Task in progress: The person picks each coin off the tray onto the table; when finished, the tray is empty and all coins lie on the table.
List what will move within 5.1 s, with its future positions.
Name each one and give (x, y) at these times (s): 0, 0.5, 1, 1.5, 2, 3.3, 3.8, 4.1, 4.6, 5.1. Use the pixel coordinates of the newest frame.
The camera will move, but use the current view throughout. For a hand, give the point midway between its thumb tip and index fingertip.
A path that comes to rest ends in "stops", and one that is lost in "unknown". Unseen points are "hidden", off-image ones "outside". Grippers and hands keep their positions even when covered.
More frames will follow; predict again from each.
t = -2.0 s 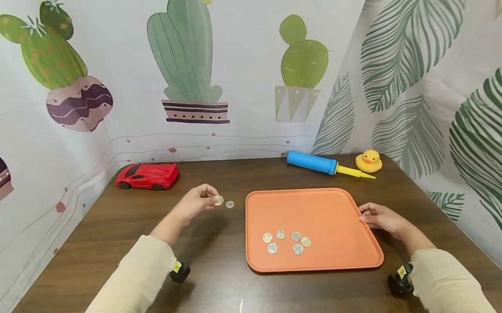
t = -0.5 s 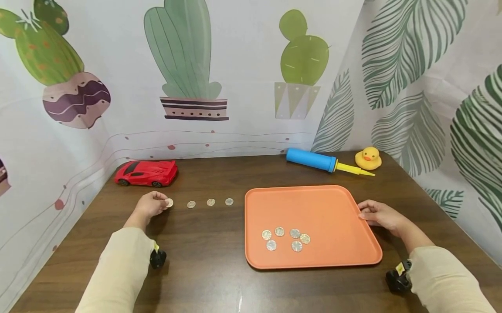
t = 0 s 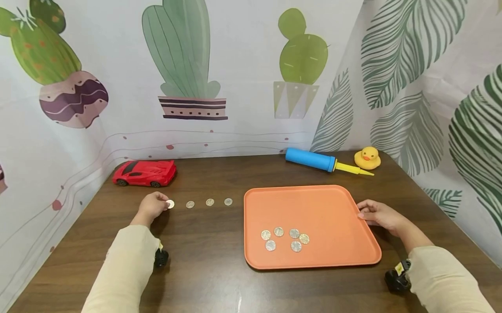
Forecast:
left hand: (167, 205) (169, 206) (168, 204) (173, 199) (193, 198) (253, 222) (264, 230) (265, 233) (267, 235) (267, 238)

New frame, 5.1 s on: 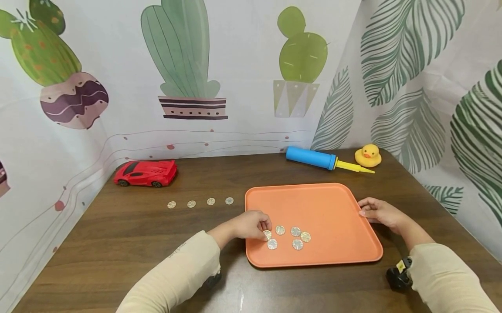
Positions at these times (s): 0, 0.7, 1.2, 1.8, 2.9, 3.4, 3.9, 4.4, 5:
gold coin: (267, 235) (265, 234) (266, 234) (253, 222) (225, 214) (227, 216) stops
left hand: (268, 237) (267, 236) (268, 233) (254, 220) (226, 211) (226, 215) (229, 216) (229, 211) (242, 208)

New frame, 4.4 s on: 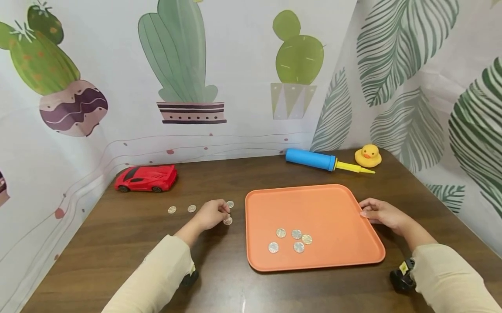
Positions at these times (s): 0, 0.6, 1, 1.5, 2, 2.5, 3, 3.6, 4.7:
pale gold coin: (281, 233) (281, 233) (281, 233) (281, 233) (281, 233) (281, 233) (281, 232) (279, 232) (261, 226)
left hand: (229, 215) (242, 212) (249, 213) (263, 217) (275, 225) (278, 230) (282, 233) (280, 232) (263, 225)

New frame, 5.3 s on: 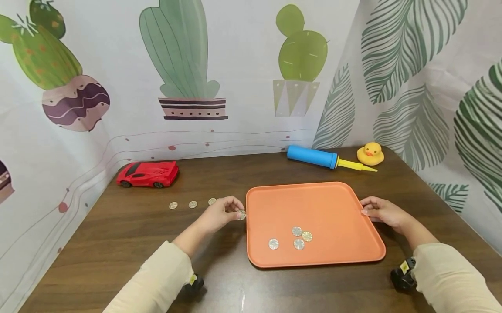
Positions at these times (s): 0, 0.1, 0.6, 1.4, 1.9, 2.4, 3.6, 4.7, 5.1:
pale gold coin: (242, 215) (237, 214) (220, 212) (211, 217) (208, 215) (208, 215) hidden (208, 215) (208, 215)
left hand: (243, 213) (239, 212) (221, 211) (210, 215) (208, 215) (209, 215) (235, 212) (270, 235) (273, 240)

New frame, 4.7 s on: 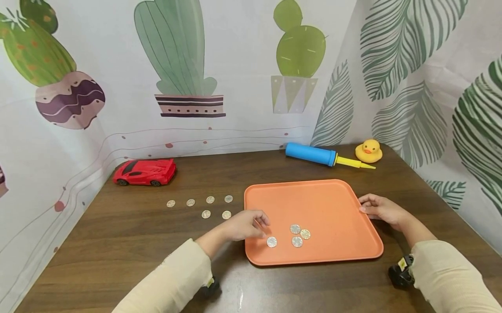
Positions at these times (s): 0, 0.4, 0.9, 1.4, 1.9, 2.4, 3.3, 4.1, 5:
silver coin: (271, 242) (271, 242) (272, 242) (271, 241) (271, 240) (262, 233) (220, 214) (189, 214) (187, 218)
left hand: (268, 233) (271, 239) (272, 243) (271, 243) (271, 239) (264, 232) (220, 215) (189, 213) (185, 218)

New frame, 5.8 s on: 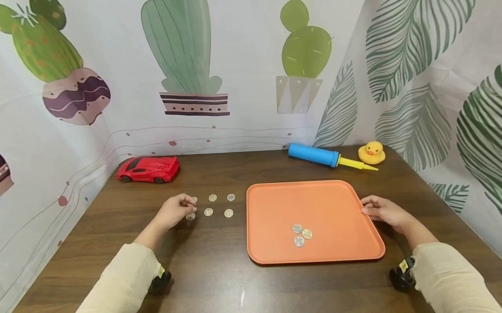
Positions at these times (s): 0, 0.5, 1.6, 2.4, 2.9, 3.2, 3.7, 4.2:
silver coin: (297, 229) (297, 229) (297, 229) (297, 229) (298, 228) (297, 228) (296, 229) (290, 222)
left hand: (195, 208) (218, 208) (273, 219) (294, 227) (298, 229) (297, 230) (296, 229) (290, 221)

